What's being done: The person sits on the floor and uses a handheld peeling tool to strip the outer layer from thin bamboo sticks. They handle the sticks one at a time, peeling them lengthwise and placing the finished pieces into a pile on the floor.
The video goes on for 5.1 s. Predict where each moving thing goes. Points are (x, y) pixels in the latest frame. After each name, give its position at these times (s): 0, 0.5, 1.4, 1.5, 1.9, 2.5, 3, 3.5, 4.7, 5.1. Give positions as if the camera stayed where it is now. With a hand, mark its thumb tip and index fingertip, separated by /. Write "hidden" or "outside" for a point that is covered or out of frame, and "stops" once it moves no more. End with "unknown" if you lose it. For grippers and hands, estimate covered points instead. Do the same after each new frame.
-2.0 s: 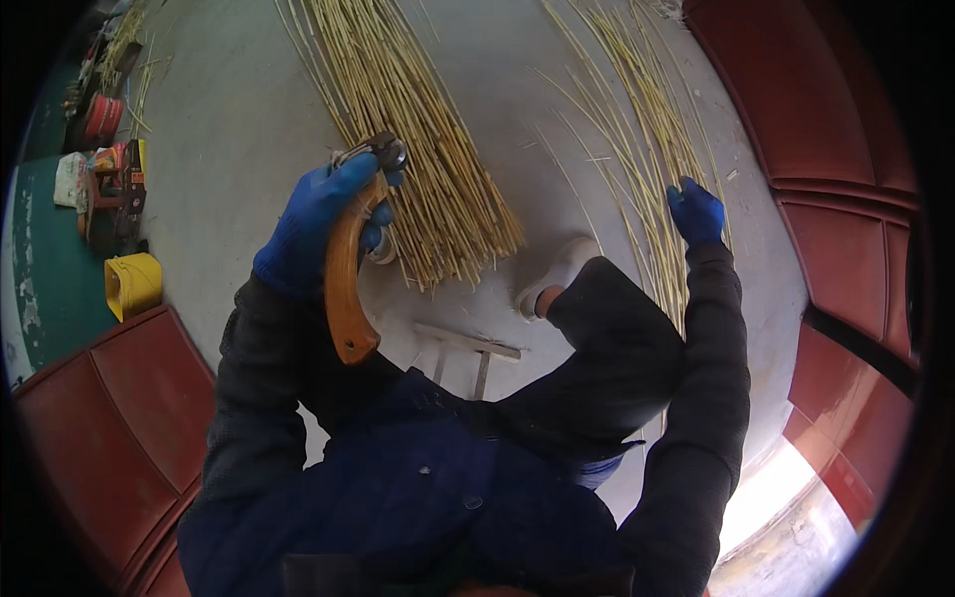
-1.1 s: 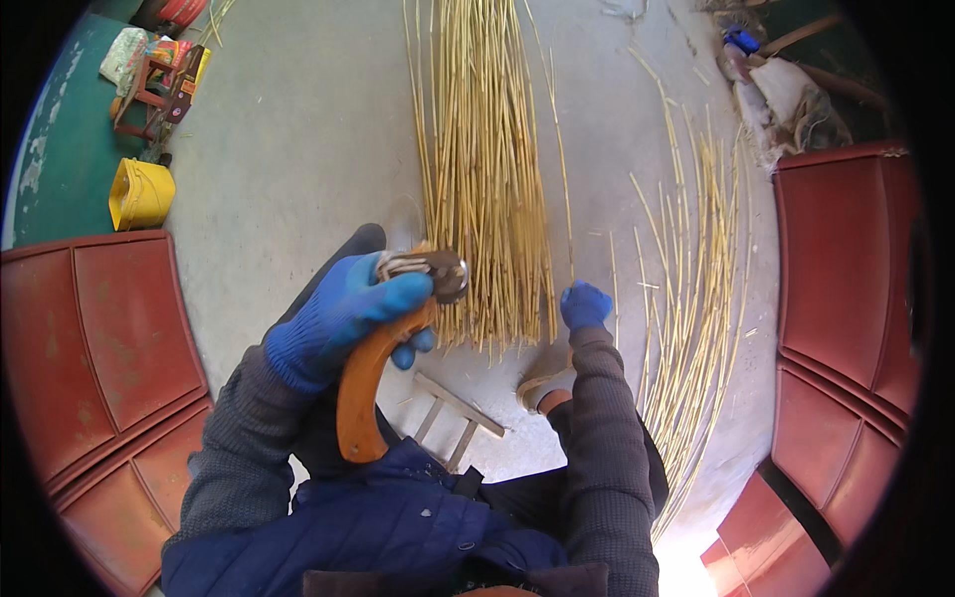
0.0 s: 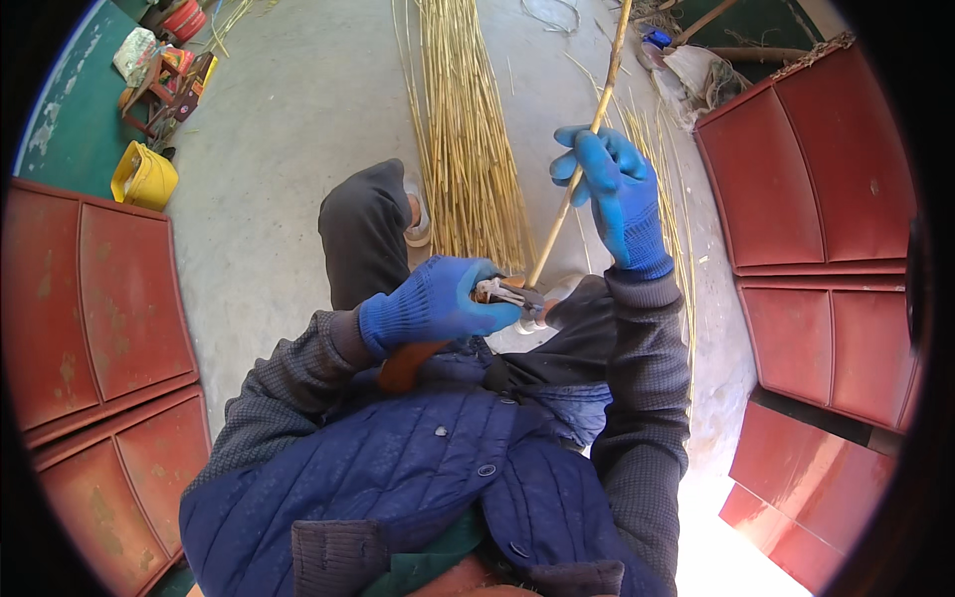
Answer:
wooden-handled peeling tool: (448, 328) (428, 293) (470, 180) (482, 165) (378, 72) (386, 76) (510, 193) (437, 136) (372, 121) (465, 189)
thin bamboo stick: (604, 101) (558, 129) (508, 59) (517, 72) (480, 95) (483, 104) (528, 112) (477, 91) (663, 285) (645, 324)
left hand: (504, 317)/(492, 293) (483, 280)/(465, 257) (519, 115)/(517, 120) (496, 76)/(501, 83) (377, 5)/(393, 7) (393, 14)/(405, 14) (516, 108)/(521, 114) (445, 60)/(453, 63) (391, 65)/(405, 72) (514, 156)/(509, 163)
right hand: (585, 138)/(560, 141) (508, 199)/(496, 197) (522, 212)/(526, 208) (533, 239)/(538, 235) (648, 379)/(652, 357) (625, 360)/(632, 331) (571, 229)/(573, 213) (601, 310)/(598, 285) (686, 404)/(684, 408) (656, 379)/(653, 384)

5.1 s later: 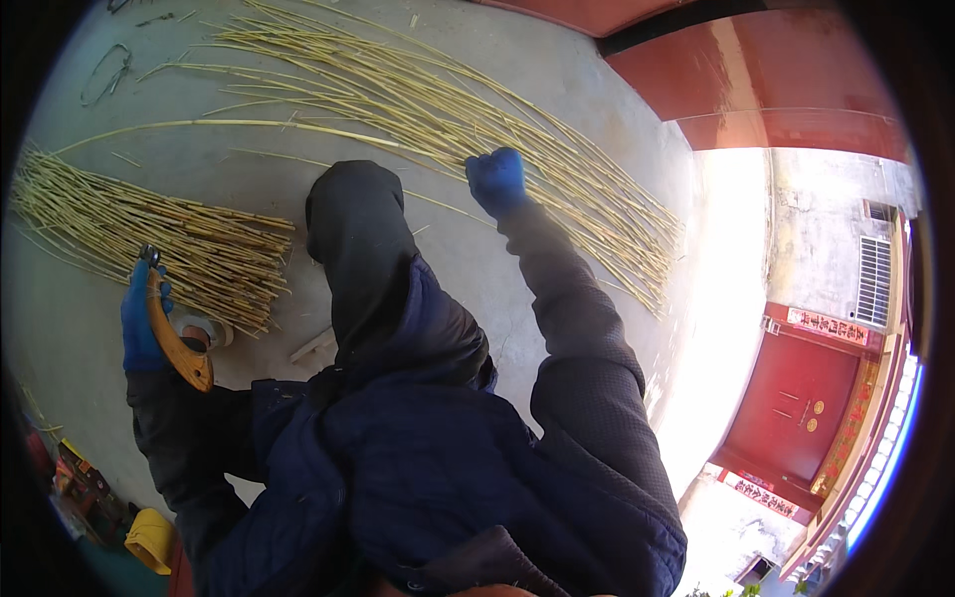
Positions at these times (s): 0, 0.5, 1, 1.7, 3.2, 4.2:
wooden-handled peeling tool: (161, 325) (171, 326) (113, 345) (94, 361) (131, 354) (231, 441)
thin bamboo stick: (403, 146) (430, 107) hidden hidden hidden hidden
thin bamboo stick: hidden hidden hidden (192, 194) outside (47, 258)
left hand: (142, 262)/(154, 260) (154, 268)/(166, 270) (84, 303)/(105, 289) (75, 333)/(113, 336) (79, 320)/(100, 297) (218, 403)/(218, 382)
right hand: (474, 166)/(478, 174) (490, 140)/(493, 146) (292, 108)/(302, 98) (269, 221)/(275, 211) (790, 88)/(798, 91) (94, 298)/(115, 300)

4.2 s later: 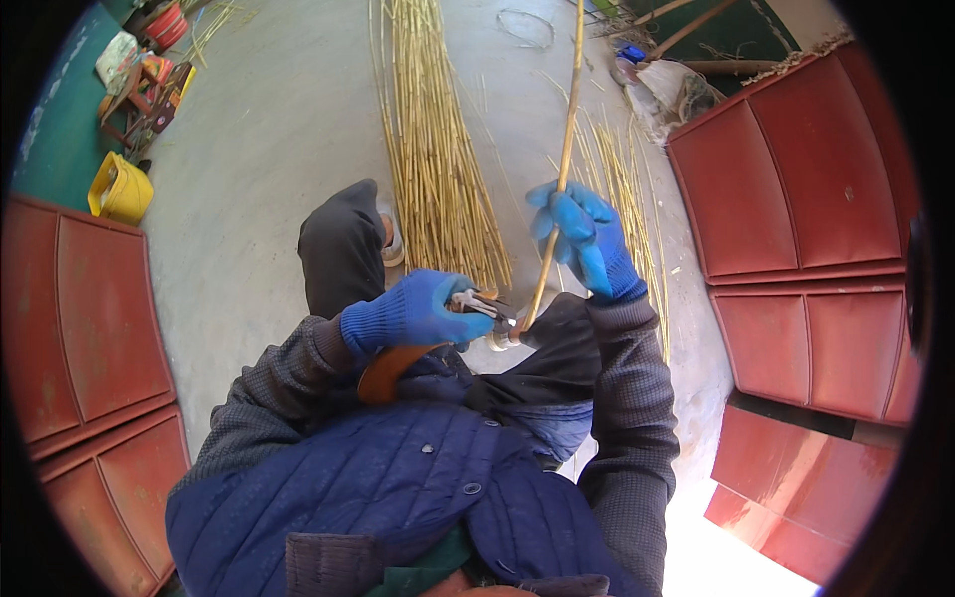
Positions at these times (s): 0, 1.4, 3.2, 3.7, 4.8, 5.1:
wooden-handled peeling tool: (425, 336) (399, 346) (397, 288) (451, 253) (330, 120) (424, 178)
thin bamboo stick: (571, 119) (617, 167) (523, 107) (489, 94) (428, 159) (466, 142)
left hand: (482, 321)/(476, 308) (449, 352)/(446, 323) (439, 282)/(424, 240) (490, 198)/(485, 187) (347, 63)/(360, 68) (427, 100)/(439, 105)
right hand: (563, 190)/(536, 197) (534, 241)/(517, 234) (478, 119)/(460, 124) (488, 256)/(491, 232) (587, 377)/(588, 358) (579, 337)/(577, 309)

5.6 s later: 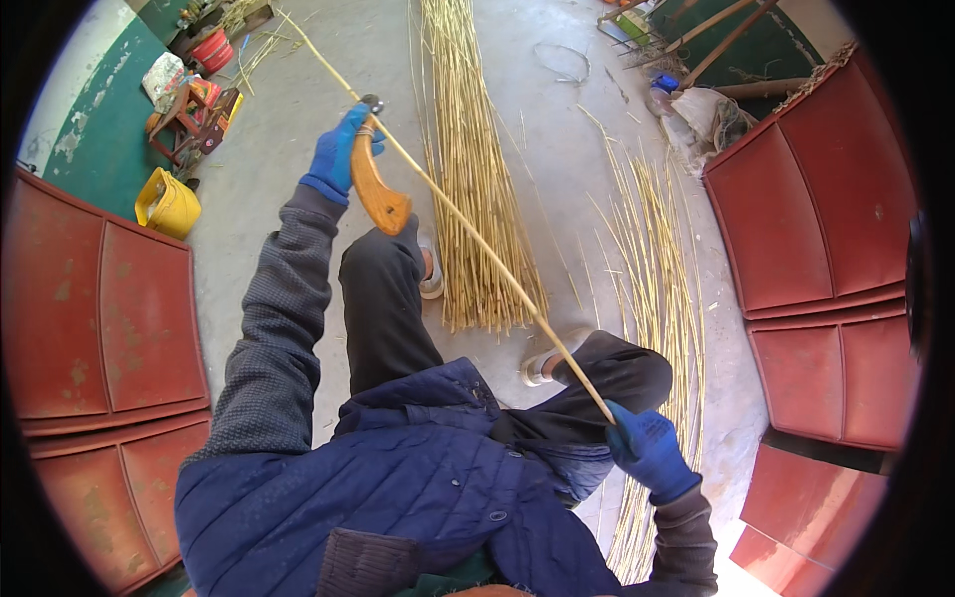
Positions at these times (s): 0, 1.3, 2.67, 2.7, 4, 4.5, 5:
wooden-handled peeling tool: (364, 169) (351, 154) (483, 231) (482, 230) (449, 238) (467, 306) (458, 387)
thin bamboo stick: (445, 199) (695, 374) hidden hidden hidden hidden hidden
thin bamboo stick: (527, 172) (527, 172) (527, 172) (527, 172) (706, 208) (747, 219) (649, 199)
left hand: (368, 109)/(382, 116) (362, 116)/(377, 112) (512, 213)/(506, 226) (508, 213)/(502, 226) (486, 186)/(488, 199) (529, 279)/(528, 277) (505, 392)/(494, 366)
right hand: (608, 425)/(606, 399) (689, 466)/(685, 473) (595, 277)/(601, 275) (584, 276)/(592, 275) (792, 395)/(793, 402) (697, 344)/(682, 347) (622, 250)/(601, 243)

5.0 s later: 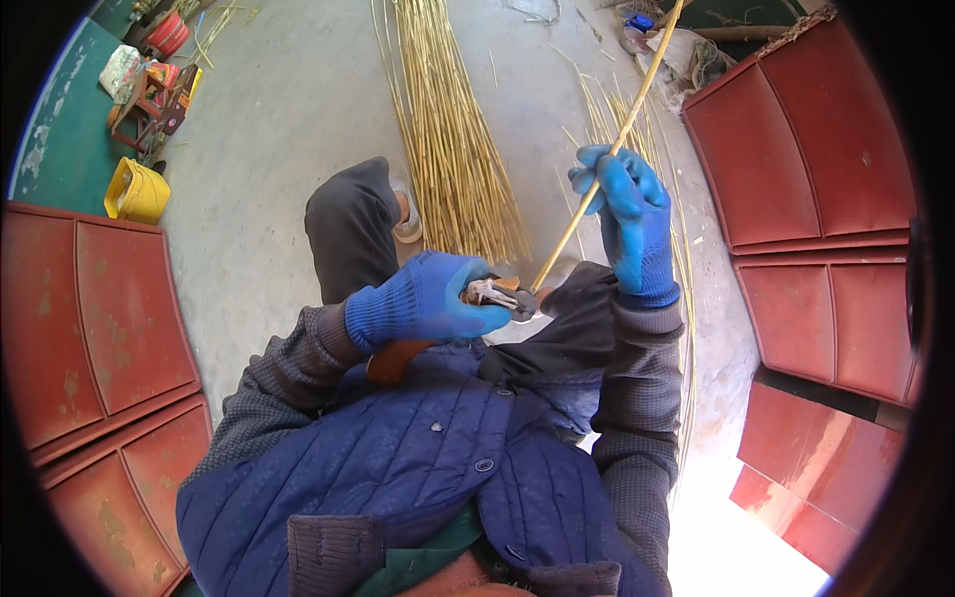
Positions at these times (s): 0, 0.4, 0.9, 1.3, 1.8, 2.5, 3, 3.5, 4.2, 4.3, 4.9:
wooden-handled peeling tool: (445, 321) (438, 313) (417, 296) (420, 256) (390, 120) (468, 177) (400, 140) (319, 107) (217, 93) (254, 98) (402, 148)
thin bamboo stick: (630, 119) (606, 123) (580, 123) (523, 103) (469, 133) (500, 121) (447, 119) (419, 143) (691, 260) (690, 265) (659, 347)
left hand: (495, 322)/(481, 296) (490, 300)/(474, 276) (472, 277)/(455, 259) (486, 213)/(464, 212) (417, 37)/(429, 52) (483, 99)/(492, 108) (402, 63)/(415, 75) (309, 49)/(325, 54) (215, 49)/(229, 47) (253, 49)/(267, 48) (443, 106)/(446, 115)
right hand: (608, 162)/(584, 157) (549, 199)/(537, 199) (522, 197)/(508, 202) (515, 221)/(518, 197) (574, 335)/(576, 316) (551, 275)/(549, 256) (582, 327)/(583, 287) (582, 339)/(584, 325) (707, 448)/(707, 446) (692, 439)/(689, 442) (646, 454)/(645, 456)

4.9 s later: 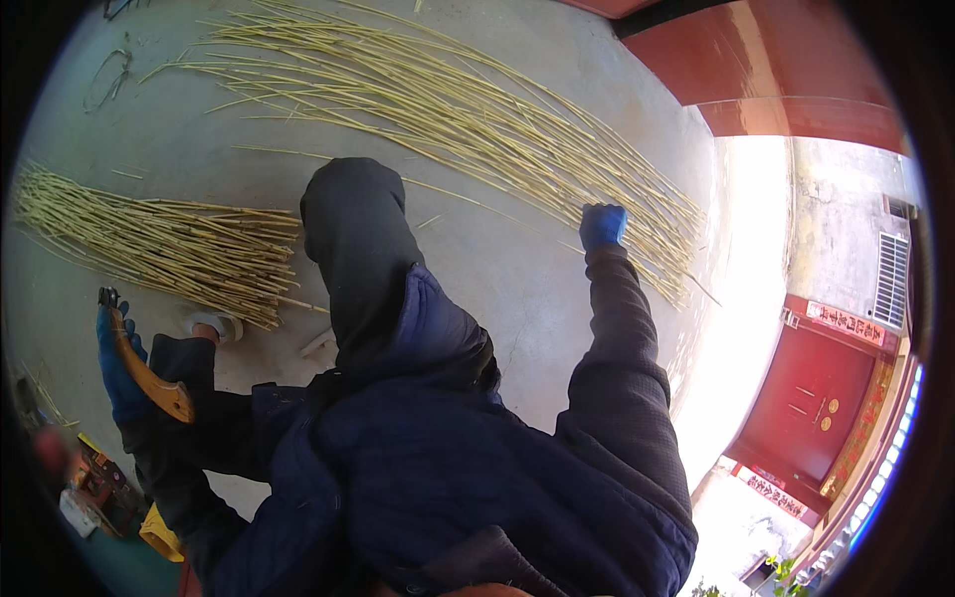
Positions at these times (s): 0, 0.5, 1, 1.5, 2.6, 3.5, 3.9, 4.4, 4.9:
wooden-handled peeling tool: (134, 366) (146, 375) (119, 365) (107, 385) (170, 410) (223, 464) (249, 479) (160, 429) (99, 397)
thin bamboo stick: (187, 266) (187, 266) (187, 266) (216, 272) (86, 300) (66, 263) (67, 284) (59, 270) (81, 309)
left hand: (104, 318)/(117, 304) (127, 321)/(131, 308) (78, 331)/(99, 310) (74, 354)/(101, 330) (127, 366)/(142, 345) (210, 439)/(199, 425) (242, 451)/(218, 433) (114, 384)/(112, 365) (45, 391)/(50, 355)
right hand: (592, 213)/(593, 215) (521, 186)/(523, 187) (246, 146)/(255, 137) (332, 317)/(338, 305) (197, 348)/(211, 348) (118, 379)/(121, 384) unknown

